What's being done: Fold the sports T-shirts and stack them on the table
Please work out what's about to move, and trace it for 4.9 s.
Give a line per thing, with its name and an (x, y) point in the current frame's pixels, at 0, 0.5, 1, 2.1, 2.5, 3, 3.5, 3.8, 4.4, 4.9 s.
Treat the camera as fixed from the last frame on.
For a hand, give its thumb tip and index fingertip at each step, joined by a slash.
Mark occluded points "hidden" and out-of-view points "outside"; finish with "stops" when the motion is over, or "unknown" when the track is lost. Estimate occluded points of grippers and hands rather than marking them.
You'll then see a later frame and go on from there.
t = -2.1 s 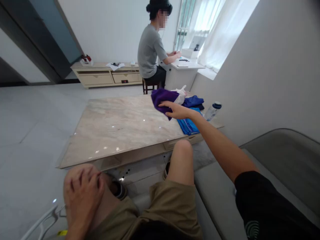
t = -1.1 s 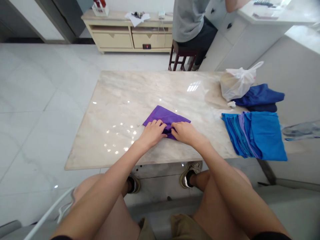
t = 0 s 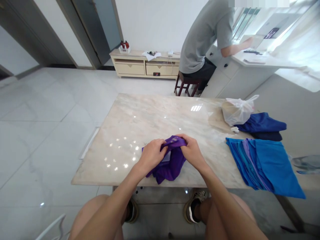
purple sports T-shirt: (169, 160) (174, 157) (174, 167) (175, 150) (172, 151) (161, 150) (156, 151) (157, 161) (162, 163) (163, 162)
left hand: (167, 147)/(168, 147) (159, 145)/(159, 146) (171, 143)/(168, 150) (157, 132)/(157, 138) (156, 130)/(156, 137) (154, 156)/(148, 150) (138, 150)/(141, 149) (142, 146)/(140, 145) (148, 155)/(147, 144) (148, 150)/(146, 145)
right hand: (180, 146)/(172, 138) (194, 141)/(188, 134) (172, 155)/(168, 149) (204, 128)/(198, 136) (206, 123)/(199, 129) (177, 146)/(177, 143) (173, 153)/(167, 149) (166, 154)/(163, 154) (176, 149)/(181, 152) (176, 149)/(176, 140)

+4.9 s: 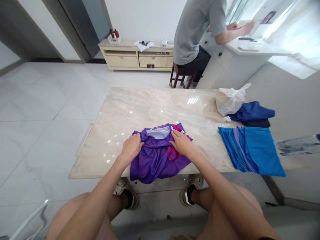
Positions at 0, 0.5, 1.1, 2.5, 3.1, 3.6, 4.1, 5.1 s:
purple sports T-shirt: (158, 153) (157, 158) (158, 159) (155, 153) (156, 155) (151, 170) (164, 224) (153, 147)
left hand: (142, 142)/(140, 139) (140, 146)/(141, 142) (138, 148)/(139, 145) (133, 130)/(131, 132) (140, 137)/(138, 142) (109, 148)/(114, 146) (65, 216)/(89, 190) (114, 123)/(112, 125)
right hand: (170, 141)/(170, 132) (174, 137)/(177, 140) (171, 150)/(172, 143) (171, 127)/(171, 127) (170, 127)/(172, 128) (197, 142)/(192, 141) (276, 187)/(261, 167) (194, 116)/(195, 118)

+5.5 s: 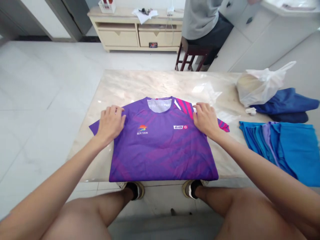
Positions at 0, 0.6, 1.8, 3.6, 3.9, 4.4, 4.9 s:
left hand: (125, 116)/(124, 111) (132, 140)/(129, 129) (143, 144)/(139, 139) (160, 157)/(158, 138) (161, 156)/(159, 138) (158, 142)/(154, 126) (150, 133)/(142, 120)
right hand: (193, 112)/(191, 107) (197, 134)/(196, 123) (225, 125)/(230, 129) (220, 132)/(226, 137) (226, 130)/(228, 135) (197, 126)/(196, 117) (177, 124)/(174, 114)

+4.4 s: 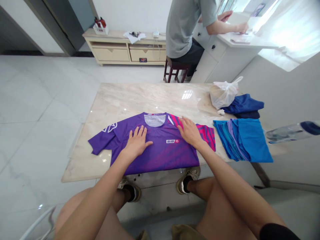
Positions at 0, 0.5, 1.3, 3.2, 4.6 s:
left hand: (150, 141)/(146, 128) (143, 134)/(135, 124) (159, 146)/(159, 137) (157, 147)/(154, 134) (99, 132)/(96, 135)
right hand: (180, 125)/(180, 119) (165, 125)/(162, 118) (202, 128)/(213, 128) unknown

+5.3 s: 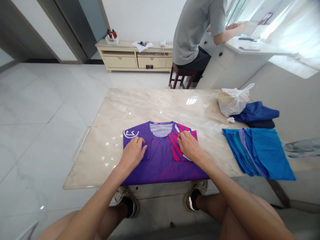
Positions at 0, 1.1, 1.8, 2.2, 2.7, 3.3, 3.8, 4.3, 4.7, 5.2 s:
purple sports T-shirt: (162, 153) (162, 152) (162, 152) (162, 152) (162, 153) (161, 153) (160, 150) (159, 149) (159, 151) (158, 146)
left hand: (145, 145)/(144, 144) (153, 136)/(153, 137) (149, 146)/(151, 137) (150, 146)/(152, 136) (152, 149)/(152, 138) (149, 150)/(149, 138) (147, 140)/(148, 130) (143, 131)/(142, 123) (137, 126)/(133, 119) (134, 117)/(132, 114)
right hand: (178, 138)/(177, 139) (171, 143)/(172, 144) (170, 149)/(173, 149) (173, 150)/(175, 153) (171, 149)/(169, 137) (174, 146)/(172, 134) (172, 138)/(170, 128) (175, 127)/(171, 121) (180, 125)/(180, 117) (179, 111)/(179, 109)

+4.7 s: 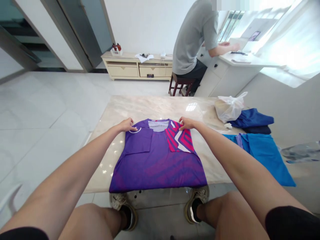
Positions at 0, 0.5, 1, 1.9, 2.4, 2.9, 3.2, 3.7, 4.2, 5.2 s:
purple sports T-shirt: (158, 156) (158, 151) (156, 130) (155, 141) (156, 140) (159, 141) (159, 141) (156, 140) (155, 141) (159, 150)
left hand: (138, 131)/(134, 124) (135, 122)/(133, 119) (131, 106)/(127, 104) (135, 161)/(134, 162) (148, 157)/(146, 158) (136, 155)/(136, 157) (110, 153)/(112, 153) (133, 157)/(132, 160) (167, 156)/(167, 156) (196, 177)/(198, 176)
right hand: (179, 130)/(179, 123) (178, 116)/(178, 114) (183, 105)/(182, 105) (189, 154)/(186, 153) (202, 145)/(201, 147) (199, 145)/(201, 148) (200, 142)/(201, 145) (208, 141)/(206, 141) (194, 147)/(196, 147) (191, 136)/(197, 138)

